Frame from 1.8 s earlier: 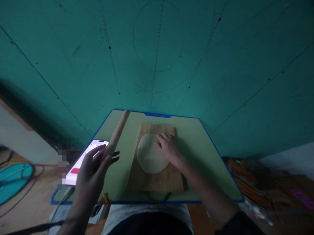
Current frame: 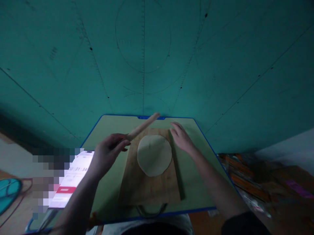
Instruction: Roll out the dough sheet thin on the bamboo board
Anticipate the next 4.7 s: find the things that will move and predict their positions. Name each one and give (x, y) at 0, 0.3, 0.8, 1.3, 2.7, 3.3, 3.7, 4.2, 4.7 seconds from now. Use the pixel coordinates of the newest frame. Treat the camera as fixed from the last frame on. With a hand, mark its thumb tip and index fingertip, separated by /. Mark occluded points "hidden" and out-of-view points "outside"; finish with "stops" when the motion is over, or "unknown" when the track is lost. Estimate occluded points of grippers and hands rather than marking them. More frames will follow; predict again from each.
wooden rolling pin: (137, 131) (152, 141) (151, 138) (150, 148) (152, 147) (153, 159) (153, 158) (154, 152) (154, 162)
left hand: (131, 139)/(127, 138) (141, 136)/(140, 139) (141, 126)/(140, 125) (140, 147)/(140, 141) (147, 145)/(142, 137) (144, 175)/(142, 154) (146, 173)/(142, 154) (149, 153)/(144, 144) (135, 165)/(139, 159)
right hand: (170, 129)/(168, 123) (166, 125)/(163, 126) (162, 128)/(162, 126) (162, 144)/(161, 136) (159, 142)/(160, 132) (166, 167)/(162, 152) (166, 169)/(162, 151) (166, 152)/(161, 143) (173, 167)/(167, 157)

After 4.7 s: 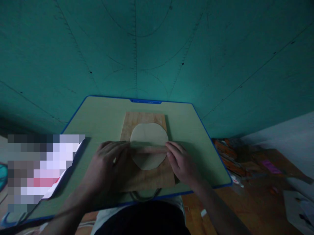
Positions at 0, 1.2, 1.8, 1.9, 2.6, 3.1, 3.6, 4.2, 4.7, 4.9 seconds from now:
wooden rolling pin: (148, 149) (193, 125) (161, 131) (150, 134) (144, 137) (142, 158) (141, 169) (145, 142) (141, 161) (139, 170)
left hand: (127, 154)/(132, 146) (161, 150)/(155, 132) (132, 125)/(131, 117) (125, 122)/(126, 117) (132, 129)/(135, 125) (131, 171)/(122, 147) (129, 179)/(123, 155) unknown
right hand: (169, 154)/(162, 144) (201, 128)/(198, 137) (181, 129)/(185, 140) (170, 127)/(174, 137) (155, 124)/(154, 120) (157, 163)/(153, 145) (161, 177)/(154, 155) (154, 129)/(151, 122) (148, 152)/(149, 136) (148, 168)/(148, 149)

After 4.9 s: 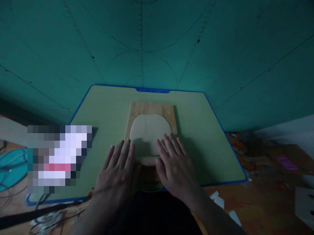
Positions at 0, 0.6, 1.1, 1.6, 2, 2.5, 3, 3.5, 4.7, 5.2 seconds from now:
wooden rolling pin: (147, 161) (151, 141) (153, 127) (155, 122) (154, 122) (150, 134) (150, 131) (151, 119) (152, 143) (148, 122)
left hand: (137, 168)/(137, 143) (147, 125)/(136, 111) (147, 101)/(140, 99) (146, 88)/(143, 89) (147, 90)/(144, 91) (141, 113)/(142, 109) (144, 110)/(147, 108) (146, 93)/(147, 93) (151, 136)/(151, 129) (148, 100)/(148, 97)
right hand: (156, 160)/(155, 140) (159, 125)/(157, 117) (161, 100)/(160, 101) (161, 92)/(160, 92) (161, 93)/(160, 94) (155, 115)/(154, 115) (158, 120)/(157, 115) (160, 98)/(159, 97) (156, 145)/(155, 132) (158, 105)/(157, 100)

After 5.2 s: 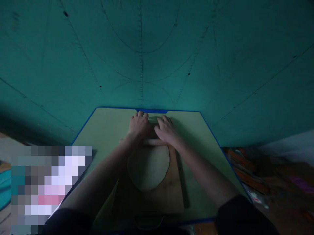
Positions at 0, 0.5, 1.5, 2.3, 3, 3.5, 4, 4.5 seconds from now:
wooden rolling pin: (147, 142) (148, 140) (147, 148) (151, 134) (148, 147) (148, 146) (149, 136) (147, 138)
left hand: (147, 120)/(147, 118) (147, 118)/(148, 116) (153, 128)/(148, 122) (148, 107)/(148, 107) (145, 125)/(145, 122) (143, 123)/(145, 123) (145, 109)/(145, 112) (145, 113)/(145, 115)
right hand: (157, 125)/(156, 120) (158, 121)/(157, 121) (158, 134)/(157, 125) (160, 110)/(159, 112) (162, 129)/(159, 126) (164, 125)/(159, 123) (159, 111)/(158, 114) (158, 113)/(156, 115)

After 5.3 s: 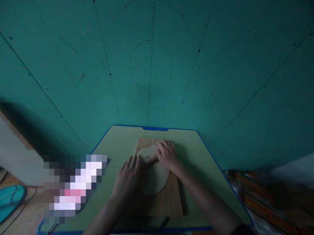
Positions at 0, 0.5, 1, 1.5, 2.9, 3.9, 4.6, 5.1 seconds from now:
wooden rolling pin: (148, 162) (142, 154) (144, 155) (126, 147) (128, 148) (170, 174) (151, 176) (147, 173)
left hand: (139, 170)/(141, 159) (138, 154)/(134, 147) (142, 159)/(140, 151) (126, 160)/(126, 160) (125, 162)/(124, 161) (187, 227)/(188, 208) (145, 219)/(155, 197) (122, 215)/(145, 196)
right hand: (158, 148)/(156, 145) (146, 135)/(143, 133) (151, 135)/(149, 133) (161, 146)/(160, 145) (158, 158)/(156, 149) (163, 148)/(160, 147) (139, 146)/(135, 145) (154, 152)/(150, 154)

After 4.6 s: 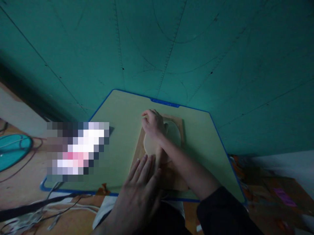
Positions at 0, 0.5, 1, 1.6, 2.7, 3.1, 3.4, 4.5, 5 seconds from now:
wooden rolling pin: (159, 152) (156, 149) (144, 138) (148, 149) (146, 152) (152, 163) (160, 170) (158, 162) (164, 167)
left hand: (151, 188)/(163, 172) (131, 185)/(156, 173) (132, 149)/(139, 134) (141, 158)/(139, 140) (140, 148)/(141, 134) (138, 169)/(143, 160) (137, 200)/(152, 187) (168, 216)/(173, 206) (195, 212)/(193, 208)
right hand: (147, 118)/(143, 117) (165, 128)/(159, 129) (156, 120)/(152, 120) (160, 151)/(161, 135) (153, 151)/(156, 137) (168, 149)/(167, 138) (169, 137)/(165, 132) (158, 133)/(152, 128) (140, 139)/(132, 131)

